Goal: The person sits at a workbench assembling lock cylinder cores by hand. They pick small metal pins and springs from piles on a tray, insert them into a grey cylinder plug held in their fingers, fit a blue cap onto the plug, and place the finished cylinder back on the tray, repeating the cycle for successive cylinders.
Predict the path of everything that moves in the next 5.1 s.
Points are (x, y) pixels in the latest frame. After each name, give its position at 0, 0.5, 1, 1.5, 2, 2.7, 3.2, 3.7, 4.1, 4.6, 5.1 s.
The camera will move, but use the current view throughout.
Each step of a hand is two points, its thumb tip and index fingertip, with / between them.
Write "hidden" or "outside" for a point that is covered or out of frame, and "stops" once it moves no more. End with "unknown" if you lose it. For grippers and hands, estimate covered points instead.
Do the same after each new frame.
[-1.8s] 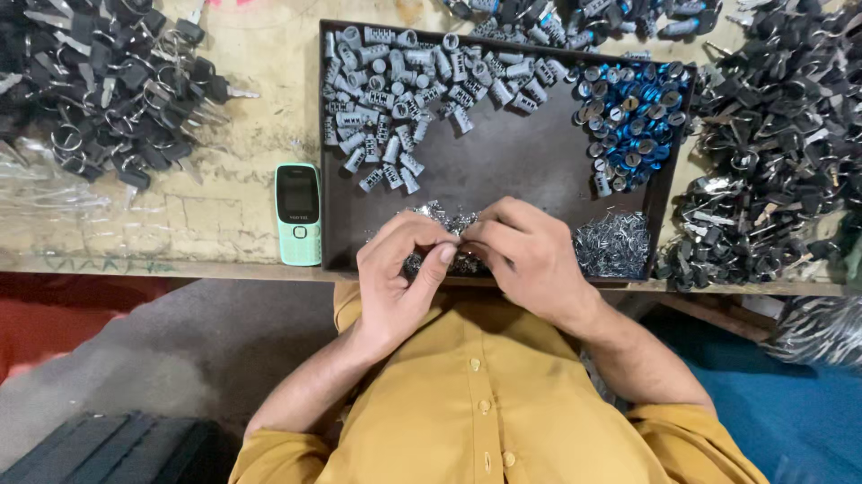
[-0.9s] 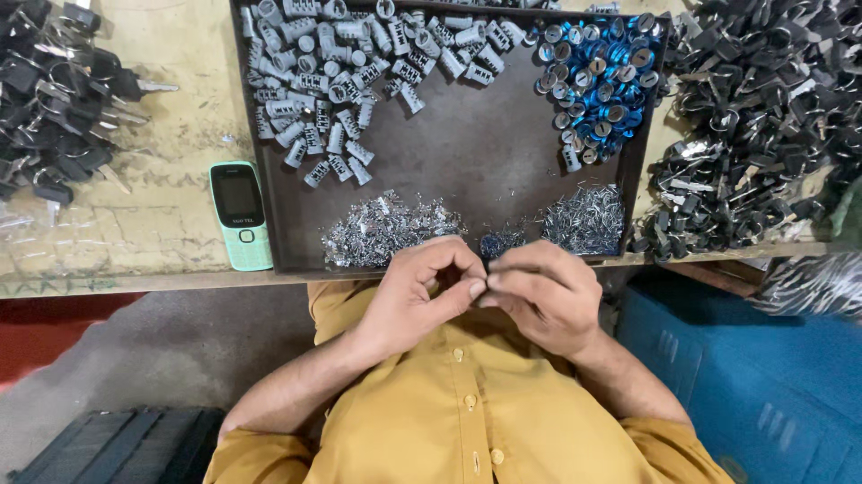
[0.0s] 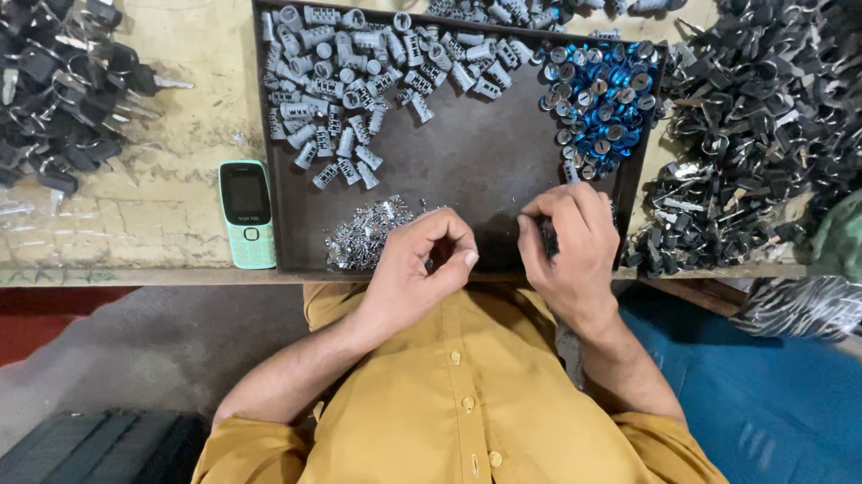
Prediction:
left hand: (469, 257)/(458, 258) (486, 258)/(479, 263) (486, 256)/(482, 259) (490, 252)/(488, 253) (501, 250)/(495, 257) (522, 251)/(519, 259) (514, 247)/(514, 252) (508, 253)/(504, 255) (480, 232)/(476, 237) (474, 234)/(470, 241) (475, 238)/(471, 244)
right hand: (526, 219)/(532, 213) (496, 263)/(510, 255) (503, 259)/(505, 250) (527, 241)/(537, 220) (617, 248)/(623, 240) (535, 264)/(550, 257) (524, 255)/(539, 252) (510, 260)/(530, 255) (571, 223)/(586, 203) (541, 239)/(536, 224) (534, 249)/(526, 236)

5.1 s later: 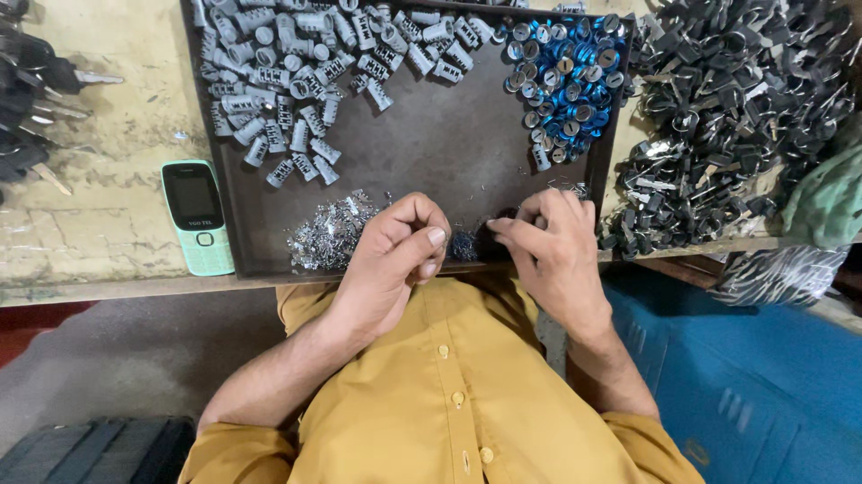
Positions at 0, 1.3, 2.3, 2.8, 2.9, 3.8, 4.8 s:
grey cylinder plug: hidden hidden (406, 223) (444, 242) (442, 247) (442, 244) (447, 231)
grey cylinder plug: hidden hidden (457, 109) (437, 174) (428, 182) (409, 190) (409, 190)
grey cylinder plug: hidden hidden (384, 170) (381, 195) stops
left hand: (440, 233)/(436, 239) (432, 232)/(428, 239) (388, 224)/(385, 235) (419, 244)/(413, 251) (420, 245)/(412, 252) (430, 242)/(414, 247) (440, 242)/(441, 231)
right hand: (505, 239)/(495, 227) (522, 192)/(533, 168) (416, 229)/(401, 202) (453, 235)/(438, 218) (451, 239)/(435, 221) (455, 243)/(442, 226) (442, 249)/(458, 218)

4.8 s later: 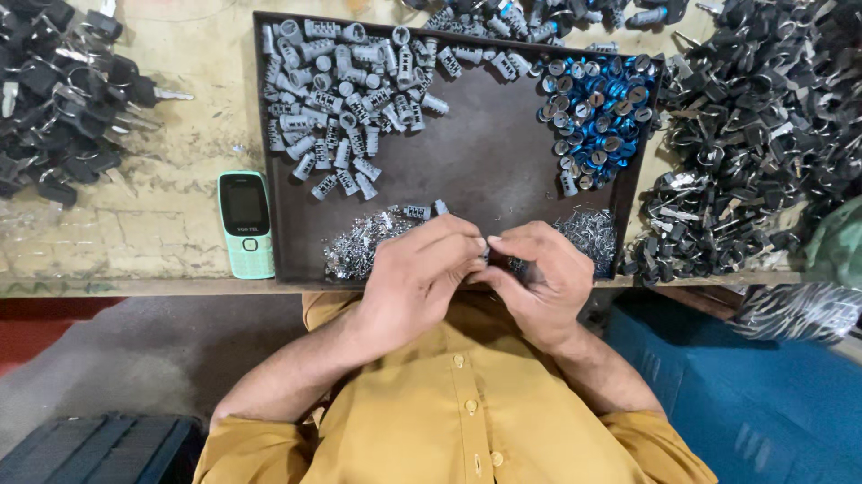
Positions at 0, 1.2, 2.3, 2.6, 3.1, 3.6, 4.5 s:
grey cylinder plug: (482, 250) (493, 257) (508, 255) (507, 256) (504, 262) (503, 264) hidden
blue cylinder cap: hidden (503, 253) (514, 254) (513, 253) (509, 259) (509, 261) (476, 251)
black-headed keys on a ring: hidden hidden hidden (789, 204) (731, 201) (605, 273) (493, 259)
left hand: (476, 260)/(478, 250) (493, 273)/(486, 262) (512, 265)/(514, 246) (512, 263)/(513, 247) (507, 268)/(511, 254) (506, 267)/(511, 252) (472, 257)/(478, 235)
right hand: (476, 266)/(493, 239) (502, 266)/(512, 235) (695, 196)/(712, 181) (814, 192)/(818, 189) (744, 203)/(754, 184) (630, 259)/(610, 262) (492, 236)/(493, 248)

